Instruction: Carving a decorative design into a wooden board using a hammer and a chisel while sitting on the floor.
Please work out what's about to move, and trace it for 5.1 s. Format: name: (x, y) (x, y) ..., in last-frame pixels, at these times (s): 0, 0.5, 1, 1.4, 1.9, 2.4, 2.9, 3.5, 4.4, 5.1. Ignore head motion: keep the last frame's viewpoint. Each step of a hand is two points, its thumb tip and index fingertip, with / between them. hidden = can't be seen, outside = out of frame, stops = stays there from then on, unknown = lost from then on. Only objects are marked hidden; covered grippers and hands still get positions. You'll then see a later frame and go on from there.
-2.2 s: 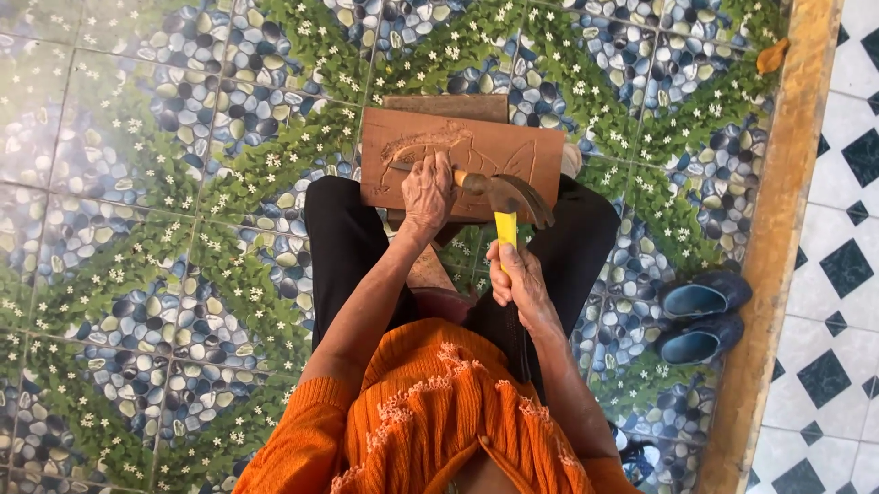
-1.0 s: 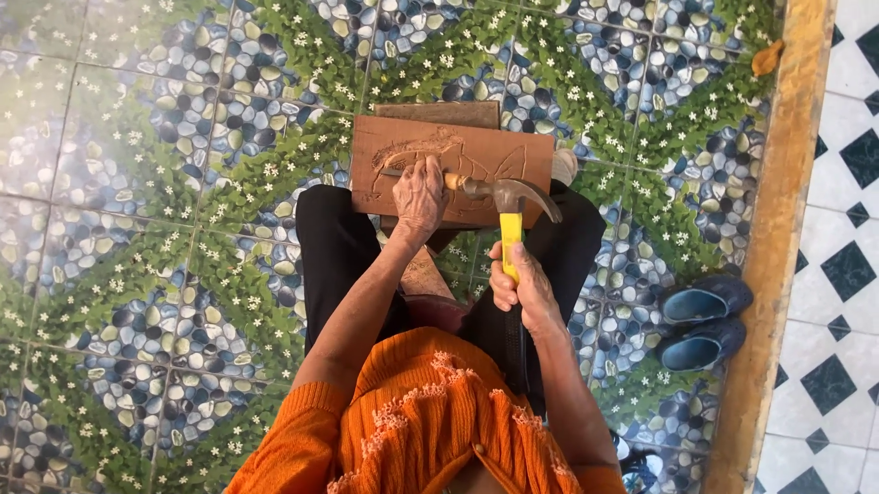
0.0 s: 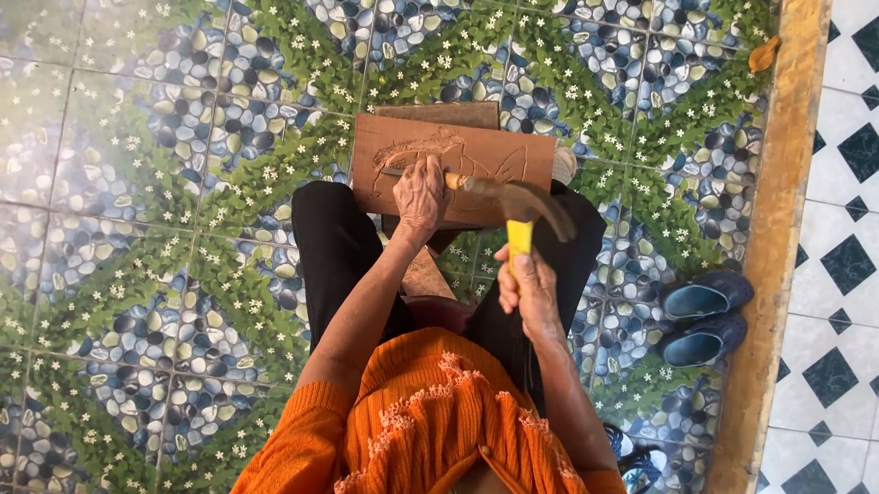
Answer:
claw hammer with yellow and black handle: (519, 239) (533, 237) (578, 248) (585, 248) (583, 244) (584, 248) (586, 251) stops
chisel with wooden handle: (426, 177) (413, 154) (385, 138) (388, 153) (397, 141) (451, 190) (443, 189) (460, 196) (419, 150) (410, 160)
reddish wooden board with fish carving: (453, 170) (453, 170) (460, 176) (463, 182) (457, 189) stops
left hand: (448, 182)/(435, 173) (425, 155)/(413, 149) (401, 144)/(401, 127) (397, 153)/(401, 134) (426, 141)/(422, 131) (471, 199)/(474, 185) (497, 200)/(473, 186) (525, 211)/(515, 188) (452, 129)/(455, 152) (433, 145)/(434, 165)
right hand: (523, 250)/(501, 255) (539, 247)/(513, 254) (585, 258)/(555, 263) (594, 259)/(562, 264) (593, 257)/(558, 261) (597, 262)/(562, 265) stops

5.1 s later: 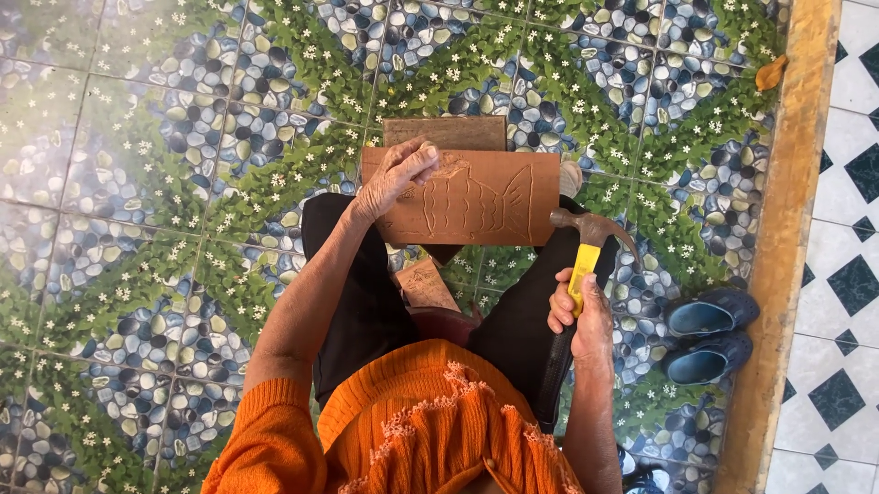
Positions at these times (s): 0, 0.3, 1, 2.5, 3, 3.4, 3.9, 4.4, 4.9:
claw hammer with yellow and black handle: (586, 261) (587, 261) (560, 260) (487, 233) (539, 258) (577, 248) (566, 246) (562, 243) (543, 240)
chisel with wooden handle: (411, 165) (409, 166) (421, 189) (414, 196) (418, 198) (422, 202) stops
left hand: (433, 150)/(434, 170) (432, 154)/(433, 174) (460, 185)/(435, 194) (452, 188)/(439, 197) (452, 186)/(439, 199) (463, 192)/(448, 198) (465, 194)/(450, 195) (465, 194)/(456, 191) (464, 193)/(456, 191)
right hand: (598, 274)/(563, 276) (599, 274)/(563, 276) (563, 274)/(548, 264) (489, 255)/(473, 246) (540, 277)/(514, 252) (581, 266)/(546, 245) (572, 261)/(535, 247) (568, 258)/(534, 254) (550, 251)/(520, 256)

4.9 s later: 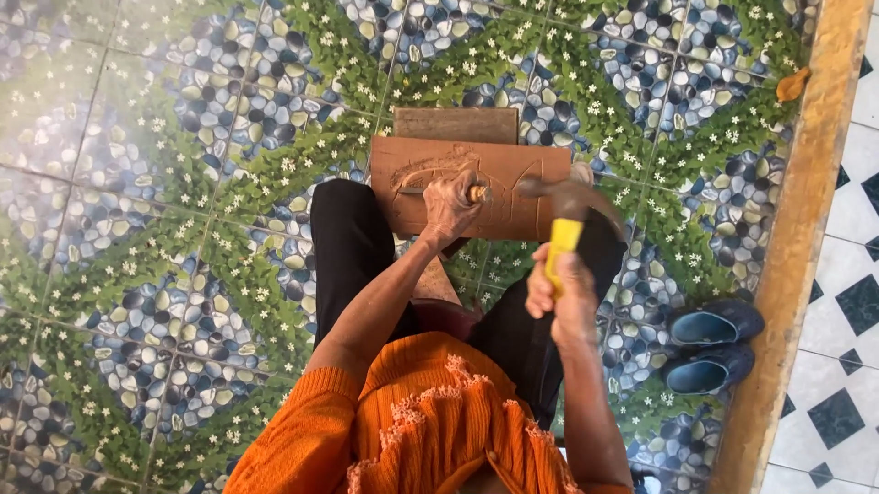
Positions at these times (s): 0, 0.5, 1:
claw hammer with yellow and black handle: (564, 239) (545, 237) (533, 231)
right hand: (572, 250)/(540, 254) (551, 248)/(524, 257) (537, 241)/(517, 251)

